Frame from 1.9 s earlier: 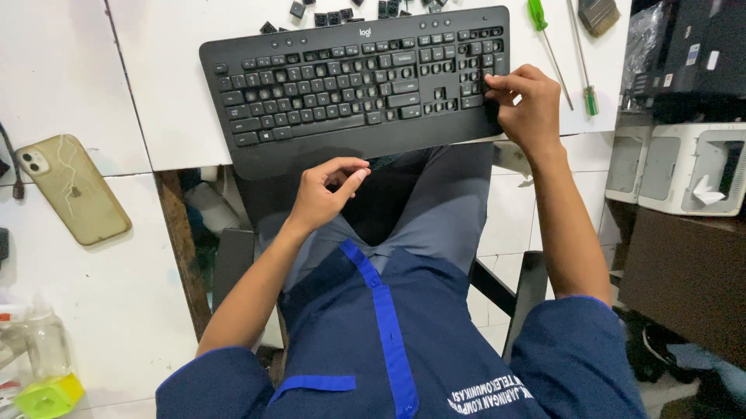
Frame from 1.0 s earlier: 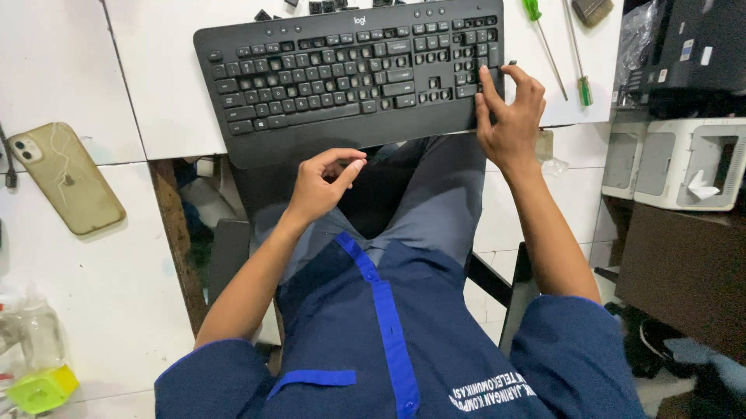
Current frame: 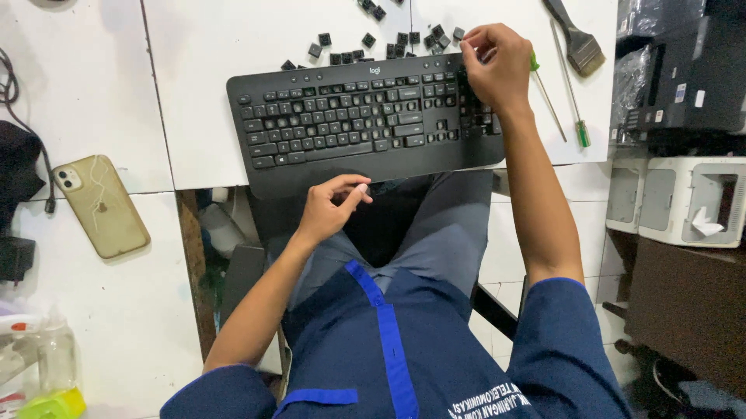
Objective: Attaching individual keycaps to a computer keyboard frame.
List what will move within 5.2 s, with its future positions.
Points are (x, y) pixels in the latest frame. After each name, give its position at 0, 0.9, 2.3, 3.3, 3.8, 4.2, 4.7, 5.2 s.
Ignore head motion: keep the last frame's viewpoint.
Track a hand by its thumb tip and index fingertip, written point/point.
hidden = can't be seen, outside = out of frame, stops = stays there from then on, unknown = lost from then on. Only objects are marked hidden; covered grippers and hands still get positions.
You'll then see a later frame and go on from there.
black rectangular keycap: hidden (411, 39) (391, 29) (402, 38) (436, 135) (378, 211) (380, 227) (371, 199)
left hand: (365, 190)/(371, 183) (364, 191)/(371, 182) (363, 190)/(370, 182) (362, 190)/(369, 181) (363, 189)/(371, 183) (367, 205)/(370, 182) (381, 234)/(387, 211) (370, 196)/(370, 190)
right hand: (463, 42)/(468, 51) (408, 45)/(399, 36) (390, 31)/(383, 24) (409, 49)/(399, 6) (448, 141)/(435, 115) (385, 211)/(365, 183) (384, 227)/(368, 192) (377, 206)/(371, 190)

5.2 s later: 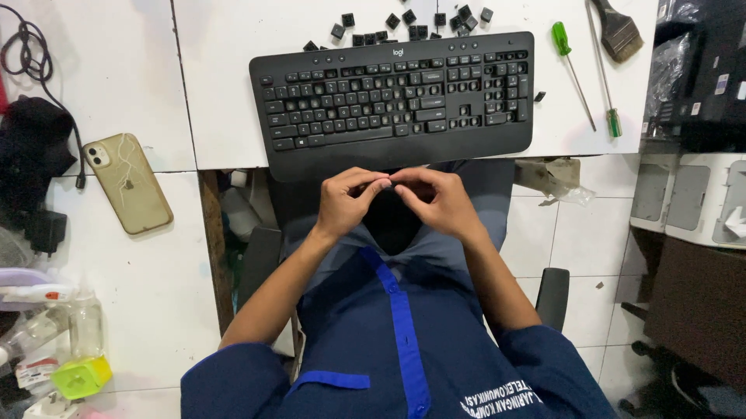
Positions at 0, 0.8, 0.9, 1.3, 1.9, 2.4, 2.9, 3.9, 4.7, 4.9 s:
black rectangular keycap: (390, 184) (419, 130) (418, 130) (420, 128) (422, 129) hidden hidden (420, 129) stops
right hand: (396, 191)/(391, 175) (420, 136)/(418, 123) (419, 131)/(417, 119) (422, 130)/(417, 122) (425, 127)/(422, 124) (427, 125)/(426, 135) (424, 122)/(426, 134) (425, 133)/(419, 123) (426, 132)/(422, 127) (428, 130)/(425, 133)

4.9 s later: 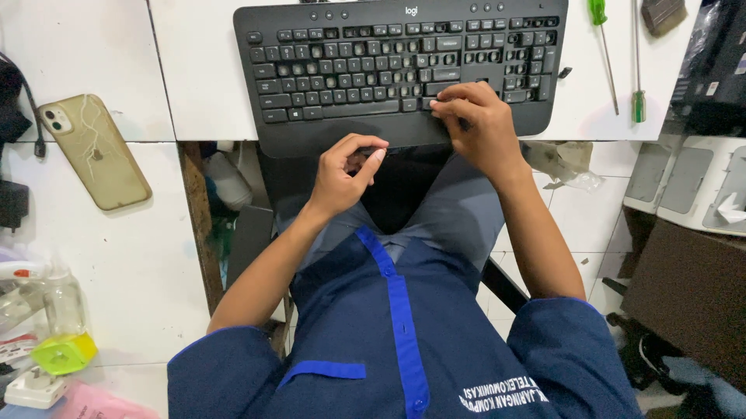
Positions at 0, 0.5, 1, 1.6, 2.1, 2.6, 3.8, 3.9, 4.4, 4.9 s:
black rectangular keycap: (428, 104) (429, 104) (430, 103) (433, 103) (448, 101) (454, 109) (432, 103) (433, 105) (429, 103) (427, 104)
right hand: (439, 106)/(435, 110) (440, 105)/(432, 102) (440, 106)/(429, 98) (439, 109)/(437, 83) (449, 108)/(453, 82) (458, 119)/(452, 98) (438, 112)/(449, 76) (439, 114)/(454, 79) (434, 107)/(432, 88) (437, 106)/(425, 98)

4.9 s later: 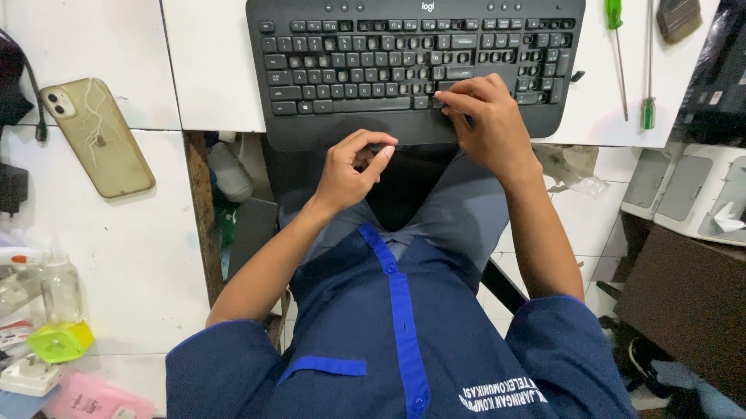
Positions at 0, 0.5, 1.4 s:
right hand: (448, 105)/(437, 96) (439, 97)/(438, 104) (432, 127)/(443, 103)

